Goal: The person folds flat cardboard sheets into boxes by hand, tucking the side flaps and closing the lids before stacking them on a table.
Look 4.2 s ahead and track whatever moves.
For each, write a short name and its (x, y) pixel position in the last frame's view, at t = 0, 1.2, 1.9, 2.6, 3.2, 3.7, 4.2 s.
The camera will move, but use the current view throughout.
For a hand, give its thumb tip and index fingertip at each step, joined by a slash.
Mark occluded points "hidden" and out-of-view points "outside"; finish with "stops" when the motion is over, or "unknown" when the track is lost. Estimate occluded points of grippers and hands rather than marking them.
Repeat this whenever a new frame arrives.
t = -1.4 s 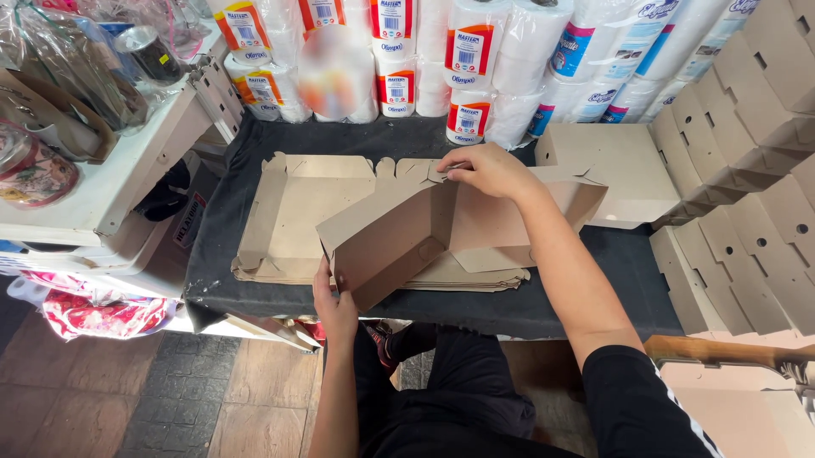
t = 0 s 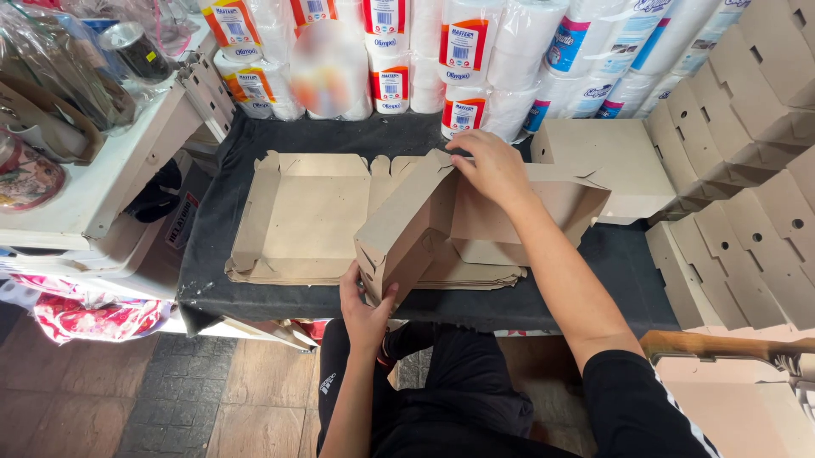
left hand: (398, 287)/(357, 260) (404, 289)/(371, 257) (437, 279)/(389, 247) (427, 273)/(388, 241) (448, 293)/(425, 252) (459, 300)/(451, 265) (460, 303)/(423, 267)
right hand: (454, 158)/(448, 149) (575, 235)/(583, 213) (500, 252)/(517, 228) (502, 259)/(523, 233) (466, 281)/(507, 248) (467, 280)/(510, 251) (444, 306)/(462, 259)

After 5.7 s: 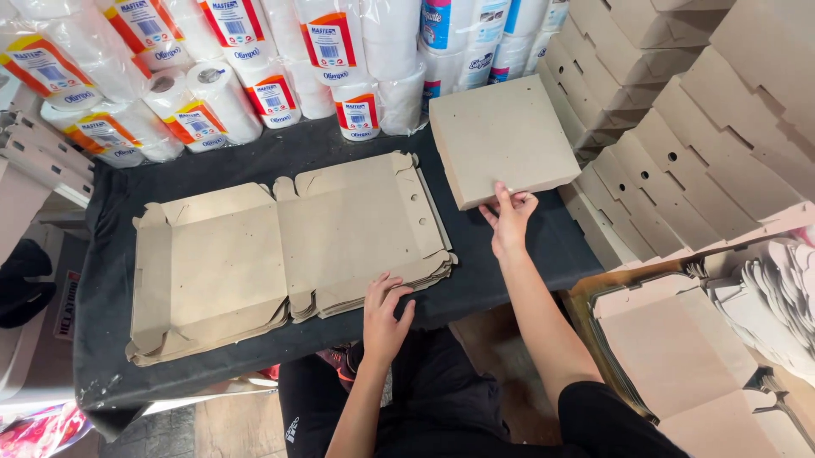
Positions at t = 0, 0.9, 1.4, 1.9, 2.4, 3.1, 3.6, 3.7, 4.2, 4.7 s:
folded brown cardboard box: (502, 137) (507, 120) stops
die-cut cardboard box sheet: (287, 252) (287, 252) (287, 252) (287, 252) (287, 252) (292, 245) (309, 254) stops
left hand: (412, 299)/(410, 291) (397, 287)/(397, 277) (407, 284)/(394, 263) (405, 282)/(387, 255) (401, 290)/(386, 254) (379, 256)/(379, 256) (399, 281)/(401, 276) (401, 285)/(402, 280) stops
right hand: (501, 183)/(517, 196) (501, 164)/(515, 175) (467, 210)/(473, 211) (457, 237)/(458, 234) (455, 239)/(456, 236) (454, 238)/(457, 233) (436, 253)/(442, 225) (431, 256)/(437, 227) (423, 258)/(429, 231) (429, 254)/(427, 245)

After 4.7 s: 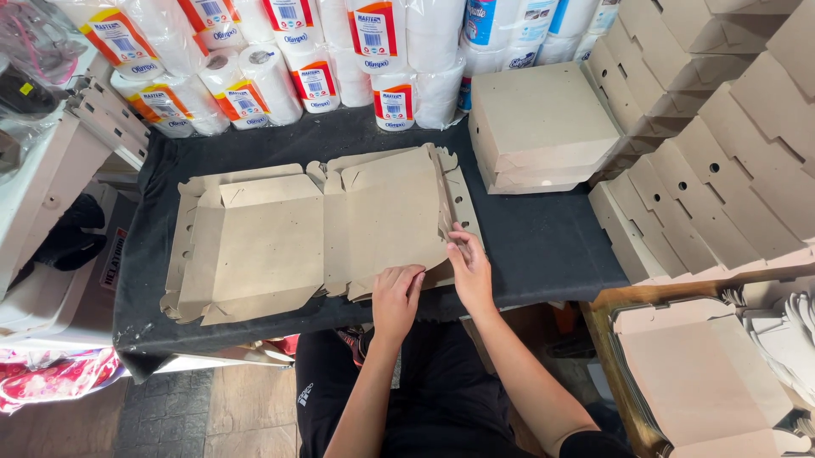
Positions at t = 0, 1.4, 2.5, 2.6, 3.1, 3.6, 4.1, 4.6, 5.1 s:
die-cut cardboard box sheet: (331, 235) (314, 234) (315, 240) (315, 239) (314, 241) (315, 242) (315, 240) (315, 233) (317, 216)
left hand: (422, 274)/(424, 270) (427, 282)/(422, 252) (407, 314)/(409, 294) (407, 314)/(409, 293) (400, 308)/(400, 287) (399, 307)/(395, 283) (386, 304)/(376, 273) (337, 299)/(331, 269) (325, 270)/(334, 268)
right hand: (450, 244)/(449, 235) (446, 250)/(440, 231) (429, 155)/(427, 146) (435, 151)/(427, 146) (406, 179)/(409, 155) (413, 183)/(404, 168) (421, 173)/(418, 160) (426, 186)/(437, 175) (414, 229)/(407, 222)

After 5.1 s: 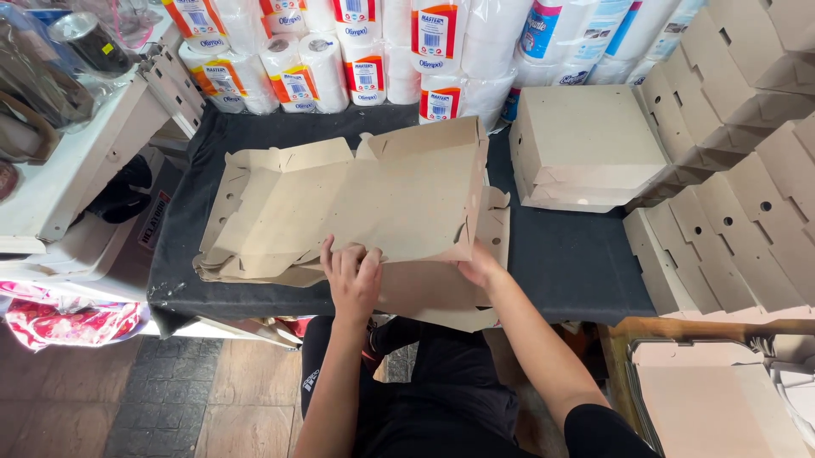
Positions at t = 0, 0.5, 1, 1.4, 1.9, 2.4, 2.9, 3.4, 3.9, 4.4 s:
die-cut cardboard box sheet: (357, 204) (362, 187) (422, 219) (425, 229) (417, 239) (418, 236) (404, 245) (382, 253) (374, 255) (381, 240)
left hand: (364, 254)/(374, 253) (343, 261)/(357, 270) (391, 284)/(402, 295) (434, 286)/(436, 281) (424, 298)/(424, 282) (396, 292)/(405, 275) (391, 287)/(401, 280) (353, 310)/(378, 277) (383, 261)/(386, 236) (406, 265)/(395, 246)
right hand: (448, 229)/(441, 222) (419, 287)/(434, 276) (419, 295)/(420, 291) (427, 299)/(425, 294) (433, 306)/(427, 302) (451, 289)/(451, 273) (453, 291)/(445, 277) (462, 286)/(469, 271) (444, 253)/(448, 230) (445, 251)/(445, 231)

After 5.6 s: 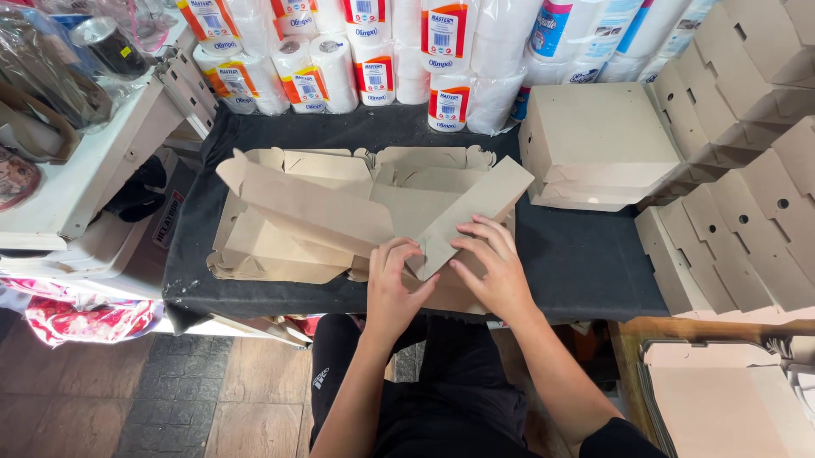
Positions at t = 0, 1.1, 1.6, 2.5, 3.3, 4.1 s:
die-cut cardboard box sheet: (395, 232) (399, 234) (402, 238) (402, 239) (408, 257) (413, 260)
left hand: (439, 274)/(420, 257) (445, 274)/(428, 248) (450, 276)/(435, 256) (448, 297)/(447, 285) (322, 271)/(243, 234) (312, 282)/(277, 255)
right hand: (451, 257)/(451, 242) (465, 262)/(465, 250) (475, 264)/(472, 256) (425, 246)/(421, 222) (442, 268)/(422, 251) (444, 261)/(425, 247)

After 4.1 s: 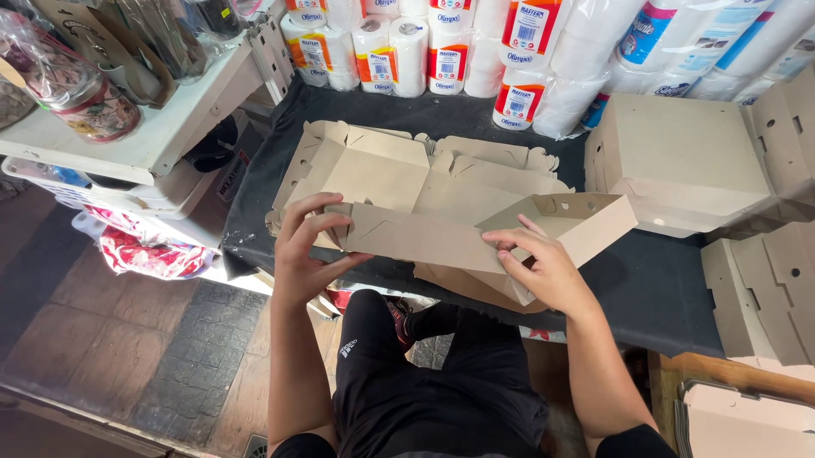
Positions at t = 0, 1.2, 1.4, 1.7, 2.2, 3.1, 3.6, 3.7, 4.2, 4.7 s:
die-cut cardboard box sheet: (471, 246) (471, 244) (473, 236) (464, 227) (460, 226) (429, 208) (407, 204) (413, 206) (419, 200) (426, 202)
left hand: (371, 249)/(347, 217) (377, 260)/(364, 236) (374, 256)/(357, 230) (370, 249)/(345, 225) (369, 269)/(314, 216) (389, 289)/(362, 264) (373, 269)/(378, 269) (378, 269)/(386, 271) (389, 268)/(390, 273) (399, 271)/(396, 273)
right hand: (499, 253)/(483, 236) (500, 243)/(483, 228) (510, 238)/(498, 225) (530, 234)/(525, 222) (521, 242)/(533, 221) (473, 276)/(472, 243) (467, 283)/(462, 262) (458, 287)/(456, 264) (450, 295)/(454, 276) (462, 269)/(474, 269)

